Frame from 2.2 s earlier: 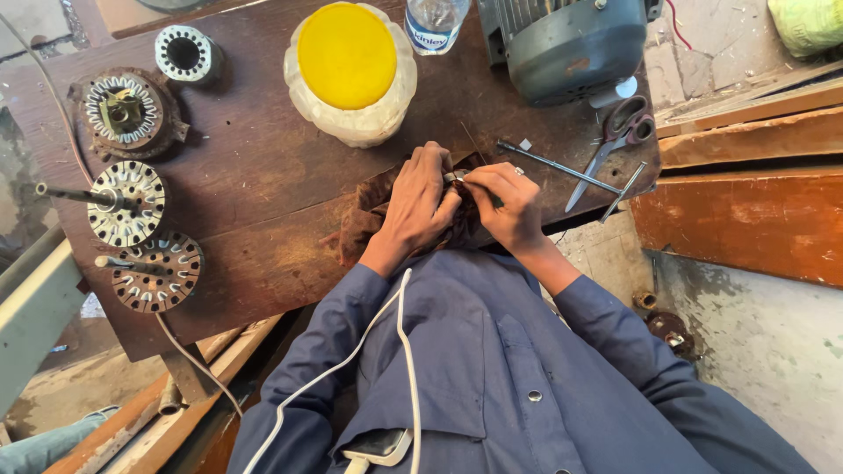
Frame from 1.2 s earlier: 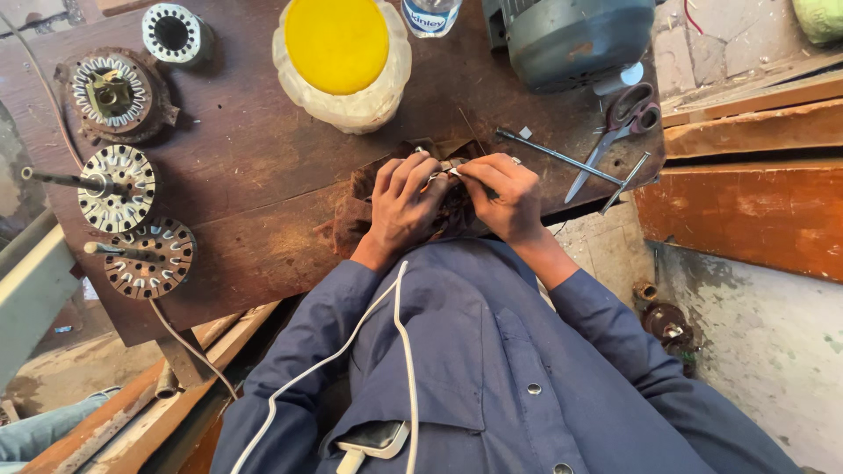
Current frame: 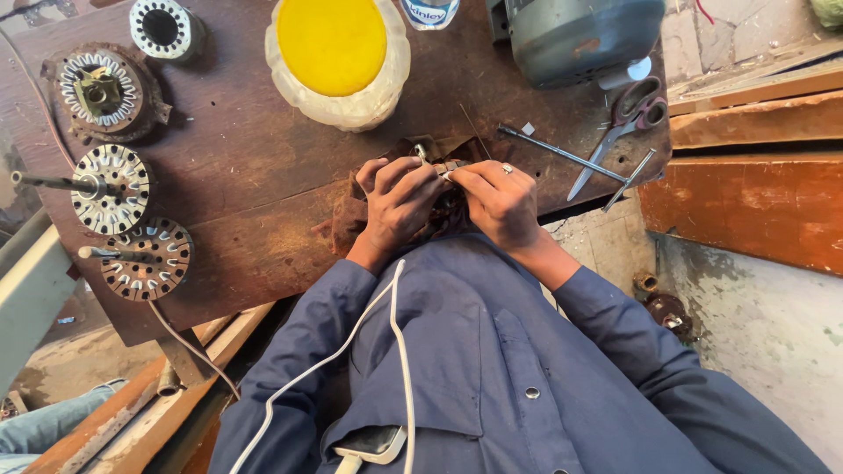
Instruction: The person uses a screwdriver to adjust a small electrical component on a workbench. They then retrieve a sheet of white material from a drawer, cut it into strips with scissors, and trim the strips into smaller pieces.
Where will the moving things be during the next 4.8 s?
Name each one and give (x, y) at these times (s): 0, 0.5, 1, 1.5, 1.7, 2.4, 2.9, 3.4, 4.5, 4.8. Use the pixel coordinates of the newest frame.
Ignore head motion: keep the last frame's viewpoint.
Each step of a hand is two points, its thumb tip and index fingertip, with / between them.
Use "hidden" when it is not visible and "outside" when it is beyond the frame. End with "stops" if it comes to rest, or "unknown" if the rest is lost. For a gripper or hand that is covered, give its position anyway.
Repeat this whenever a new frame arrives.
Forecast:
copper-wound motor stator: (440, 184) (442, 181) (441, 176) (447, 171) stops
left hand: (441, 188)/(441, 179) (445, 185)/(448, 175) (457, 186)/(451, 148) (466, 185)/(462, 148) (466, 185)/(459, 147) (472, 184)/(465, 144) (469, 182)/(442, 139) (467, 183)/(445, 146) (456, 180)/(438, 151) (461, 178)/(446, 151)
right hand: (463, 179)/(455, 172) (467, 176)/(458, 169) (461, 174)/(457, 165) (475, 180)/(458, 170) (463, 172)/(458, 163) (470, 166)/(469, 158) (464, 170)/(461, 148) stops

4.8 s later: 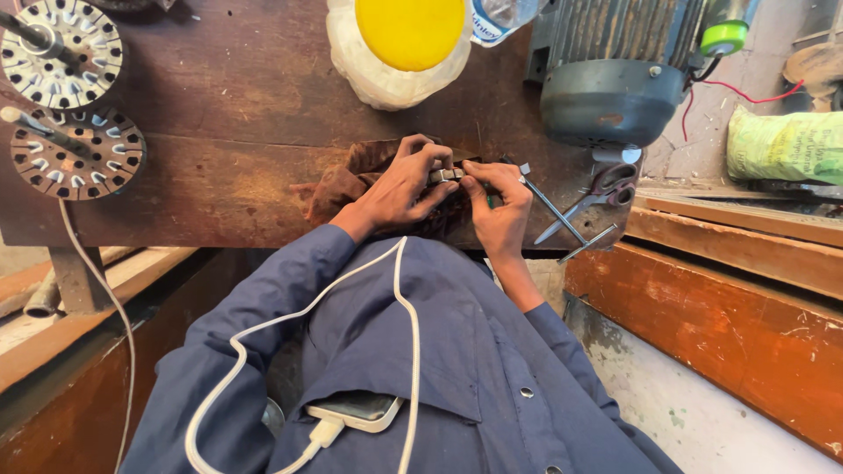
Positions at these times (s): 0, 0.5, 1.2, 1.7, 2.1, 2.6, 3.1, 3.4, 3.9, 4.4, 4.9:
copper-wound motor stator: (443, 178) (441, 178) (432, 224) (430, 206) (430, 194) (446, 188) (444, 190) (444, 185) (453, 188) stops
small white insulation piece: (524, 169) (524, 169) (524, 169) (524, 169) (524, 169) (522, 167) (498, 174) (480, 180) (489, 188) stops
left hand: (452, 189)/(449, 159) (451, 189)/(454, 162) (427, 237)/(436, 195) (421, 209)/(429, 186) (415, 174)/(416, 148) (459, 206)/(466, 166) (462, 195)/(464, 171) (457, 196)/(461, 171) (463, 206)/(472, 164) (454, 191)/(458, 171) (439, 189)/(446, 181)
right hand: (462, 179)/(467, 165) (463, 177)/(465, 166) (440, 240)/(451, 213) (477, 225)/(492, 201) (524, 178)/(532, 167) (527, 179)/(518, 164) (499, 178)/(490, 187) (471, 181)/(473, 173) (484, 184)/(478, 178) (484, 179)/(486, 175) (481, 185)/(489, 174)

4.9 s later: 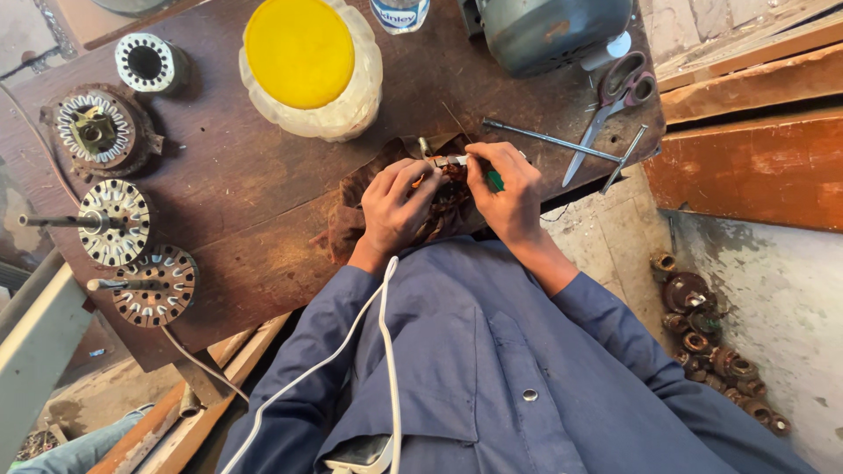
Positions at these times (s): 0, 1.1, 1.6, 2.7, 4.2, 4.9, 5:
right hand: (471, 159)/(473, 146) (474, 164)/(476, 158) (476, 165)/(478, 161) (471, 164)/(472, 159) (467, 171)/(463, 162) stops

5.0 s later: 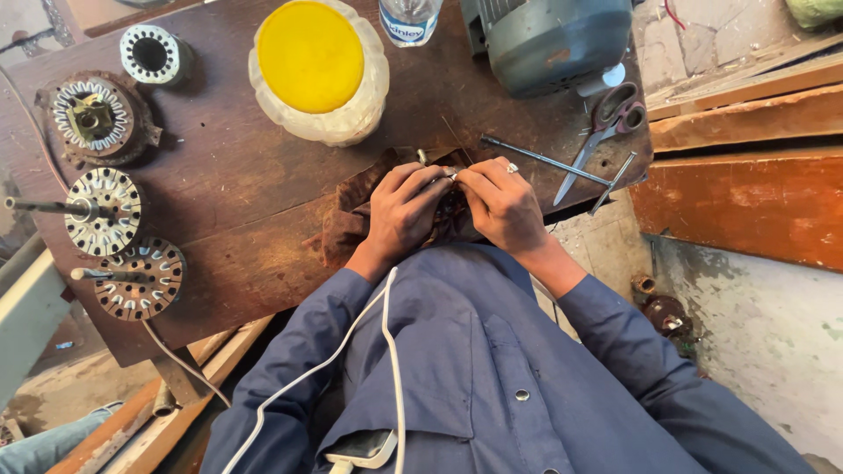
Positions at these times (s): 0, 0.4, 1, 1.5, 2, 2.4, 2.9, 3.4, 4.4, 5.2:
left hand: (434, 197)/(447, 177) (438, 196)/(450, 176) (442, 196)/(450, 178) (441, 194)/(449, 176) (445, 194)/(452, 176) (444, 192)/(452, 173) (443, 190)/(429, 143) (437, 193)/(433, 161) stops
right hand: (465, 183)/(461, 174) (464, 180)/(462, 171) (474, 173)/(475, 167) (473, 174)/(474, 168) (469, 176)/(468, 167) (468, 177)/(463, 170) (463, 180)/(462, 173) (444, 191)/(449, 162) (450, 178)/(448, 162) (451, 184)/(448, 166)

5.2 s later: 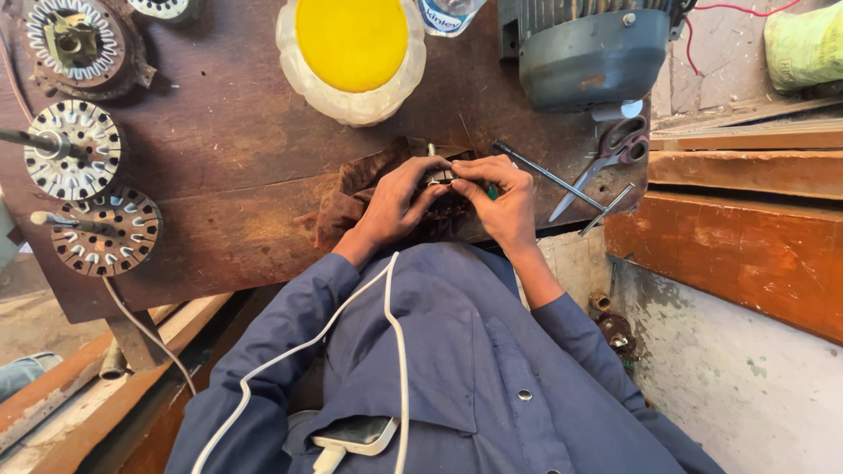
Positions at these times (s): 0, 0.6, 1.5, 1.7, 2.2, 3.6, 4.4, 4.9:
copper-wound motor stator: (441, 180) (436, 180) (438, 224) (434, 225) (433, 193) stops
wooden drawer: hidden hidden hidden hidden hidden (553, 244) (551, 276) (557, 276)
left hand: (444, 190)/(443, 161) (439, 188)/(438, 159) (427, 240)/(437, 200) (434, 233)/(433, 199) (407, 163)/(410, 157) (386, 329)/(373, 320) (422, 340)/(388, 309) (517, 255)/(495, 215)
right hand: (455, 183)/(456, 166) (455, 179)/(454, 166) (442, 239)/(450, 213) (441, 236)/(446, 212) (490, 229)/(506, 212) (488, 249)/(502, 217) (483, 307)/(498, 296) (483, 311)/(499, 301)

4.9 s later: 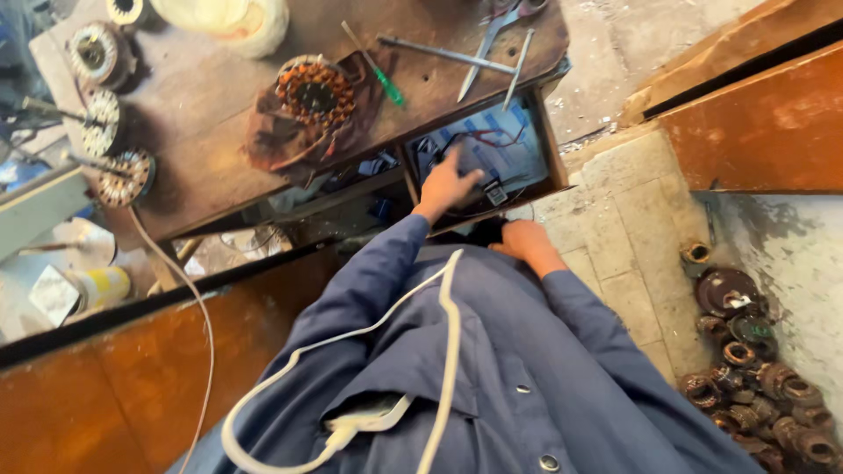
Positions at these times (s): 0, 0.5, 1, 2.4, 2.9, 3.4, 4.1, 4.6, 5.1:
white insulation sheet: hidden hidden (443, 188) outside outside (7, 160) (231, 129) (250, 140) (274, 139)
wooden drawer: (485, 155) (485, 155) (507, 158) (417, 145) hidden hidden hidden hidden hidden
left hand: (485, 169)/(461, 137) (435, 132)/(445, 128) (380, 247)/(375, 236) (79, 116)/(44, 96) unknown
right hand: (484, 248)/(506, 238) (488, 255)/(510, 254) (489, 246)/(501, 252) (463, 142)/(484, 142) (466, 145)/(492, 143) (481, 161)/(498, 138) (495, 184)/(511, 166) (456, 187)/(460, 180) (367, 183)/(366, 174)

